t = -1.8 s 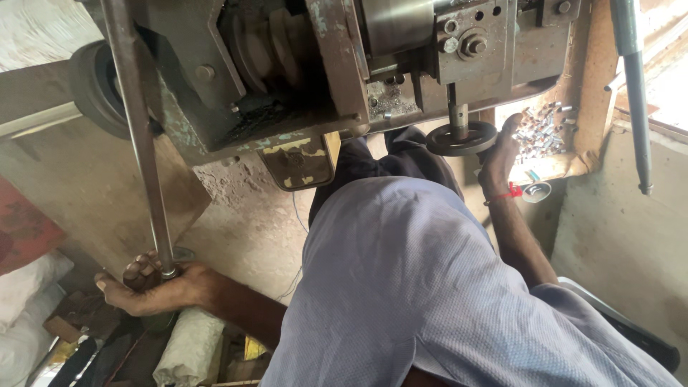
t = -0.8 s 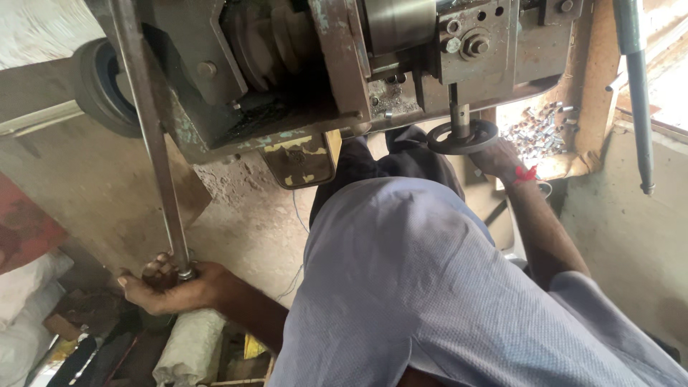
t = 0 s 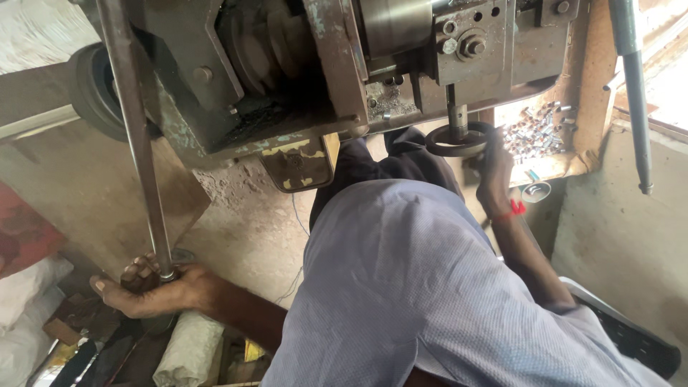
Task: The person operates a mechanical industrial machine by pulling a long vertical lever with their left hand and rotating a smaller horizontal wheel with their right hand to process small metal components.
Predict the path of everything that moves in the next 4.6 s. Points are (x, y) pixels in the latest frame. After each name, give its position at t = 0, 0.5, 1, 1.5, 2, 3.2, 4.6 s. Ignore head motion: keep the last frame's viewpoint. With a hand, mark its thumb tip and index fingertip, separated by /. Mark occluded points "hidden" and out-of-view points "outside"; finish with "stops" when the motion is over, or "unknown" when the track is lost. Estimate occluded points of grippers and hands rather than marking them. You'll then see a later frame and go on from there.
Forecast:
left hand: (103, 293)/(98, 271) (104, 289)/(94, 274) (103, 288)/(95, 268) (141, 281)/(113, 278) (101, 287)/(95, 270) stops
right hand: (496, 131)/(469, 144) (523, 119)/(478, 138) (454, 138)/(451, 134) (448, 142)/(454, 134) (439, 149)/(439, 146) (431, 147)/(437, 136) (503, 128)/(470, 131)

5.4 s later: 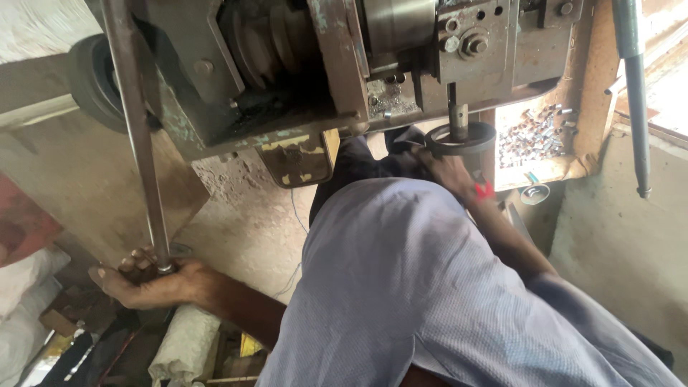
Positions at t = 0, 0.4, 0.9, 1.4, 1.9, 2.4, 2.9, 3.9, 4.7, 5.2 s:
left hand: (102, 276)/(96, 263) (104, 277)/(101, 260) (97, 280)/(100, 267) (93, 275)/(98, 267) (98, 276)/(97, 265) (95, 276)/(100, 262) (113, 280)/(113, 264) (101, 276)/(91, 264) (104, 278)/(92, 268) (118, 278)/(112, 266)
right hand: (429, 153)/(421, 146) (440, 156)/(437, 152) (445, 164)/(440, 147) (496, 133)/(467, 137) (521, 119)/(477, 133) (444, 138)/(444, 137) (450, 143)/(451, 138) (519, 124)/(479, 133) (450, 137)/(450, 138) (451, 139)/(449, 134)

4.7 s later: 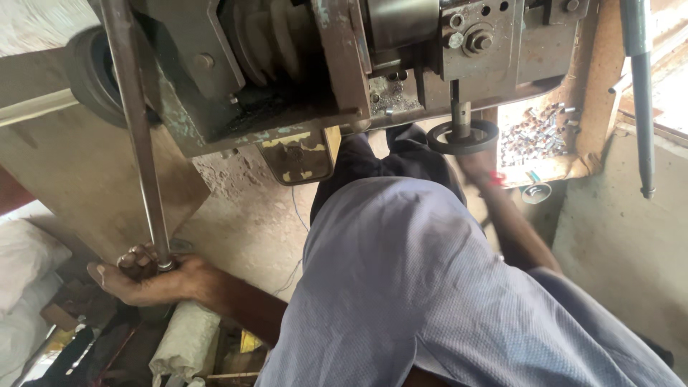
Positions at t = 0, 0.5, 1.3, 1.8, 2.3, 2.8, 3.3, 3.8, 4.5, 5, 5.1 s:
left hand: (103, 272)/(91, 262) (117, 273)/(111, 260) (107, 273)/(92, 261) (107, 273)/(94, 264) (113, 275)/(94, 257) (109, 280)/(103, 257) (98, 278)/(92, 261) (101, 275)/(94, 260) (106, 277)/(100, 257) (116, 284)/(104, 261) (106, 283)/(95, 264)
right hand: (453, 136)/(452, 138) (453, 139)/(451, 133) (503, 131)/(474, 134) (527, 118)/(481, 129) (467, 139)/(461, 139) (454, 136)/(456, 132) (439, 151)/(438, 153) (525, 123)/(482, 135) (472, 138)/(467, 135) (455, 136)/(451, 135) (444, 147)/(443, 146)

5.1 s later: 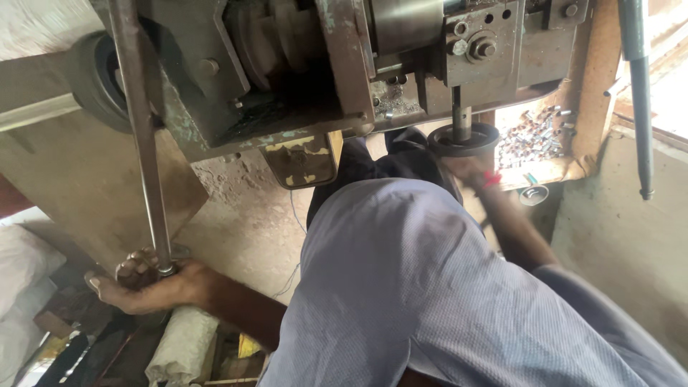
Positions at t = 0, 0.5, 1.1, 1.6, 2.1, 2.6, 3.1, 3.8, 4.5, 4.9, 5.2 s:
left hand: (104, 289)/(92, 271) (103, 285)/(91, 266) (105, 279)/(94, 265) (106, 280)/(93, 263) (118, 287)/(107, 264) (99, 282)/(87, 271) (102, 281)/(91, 264) (102, 280)/(91, 265) (102, 282)/(93, 269) (103, 277)/(94, 265) (101, 279)/(88, 267)
right hand: (441, 150)/(440, 149) (452, 152)/(444, 153) (526, 122)/(485, 142) (460, 143)/(454, 135) (455, 140)/(452, 132) (441, 148)/(439, 143) (521, 123)/(478, 134) (468, 144)/(463, 135) (438, 158)/(441, 142) (447, 154)/(444, 146) (520, 128)/(477, 132)

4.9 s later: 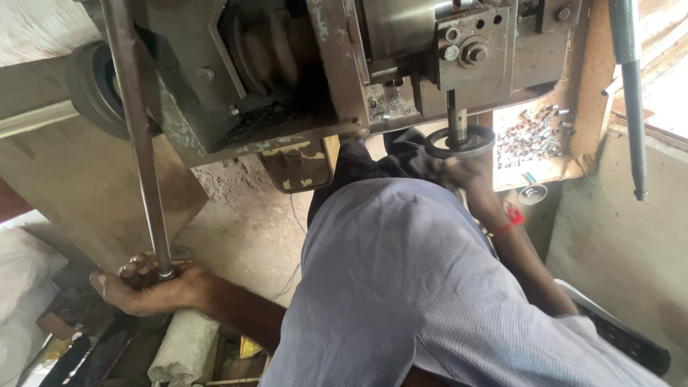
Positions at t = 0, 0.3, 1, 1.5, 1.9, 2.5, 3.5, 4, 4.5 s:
left hand: (105, 281)/(97, 269) (103, 282)/(91, 270) (105, 281)/(96, 267) (120, 289)/(113, 268) (102, 283)/(91, 271) (102, 279)/(89, 267) (108, 280)/(98, 264) (118, 278)/(109, 268) (109, 284)/(96, 266)
right hand: (446, 156)/(443, 147) (519, 129)/(477, 133) (433, 148)/(435, 146) (445, 144)/(442, 143) (464, 163)/(454, 160) (519, 128)/(476, 131) (454, 161)/(447, 163) (445, 158)/(448, 145) (470, 145)/(457, 146)

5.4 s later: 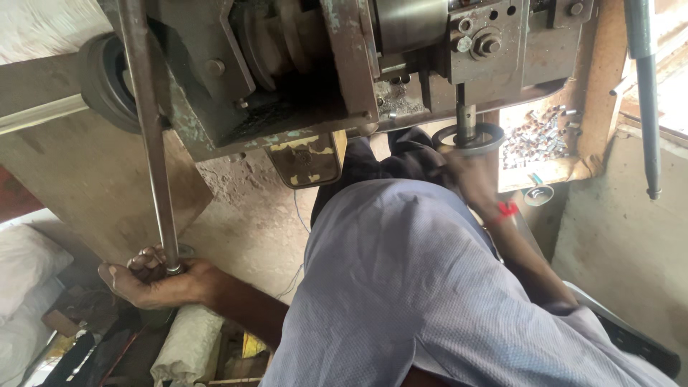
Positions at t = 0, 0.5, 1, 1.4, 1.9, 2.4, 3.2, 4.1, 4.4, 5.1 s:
right hand: (448, 146)/(446, 150) (436, 152)/(439, 148) (466, 153)/(461, 150) (481, 140)/(465, 144) (525, 121)/(479, 129) (456, 136)/(453, 138) (458, 157)/(451, 158) (528, 119)/(482, 137) (465, 139)/(461, 140) (457, 136)/(453, 133)

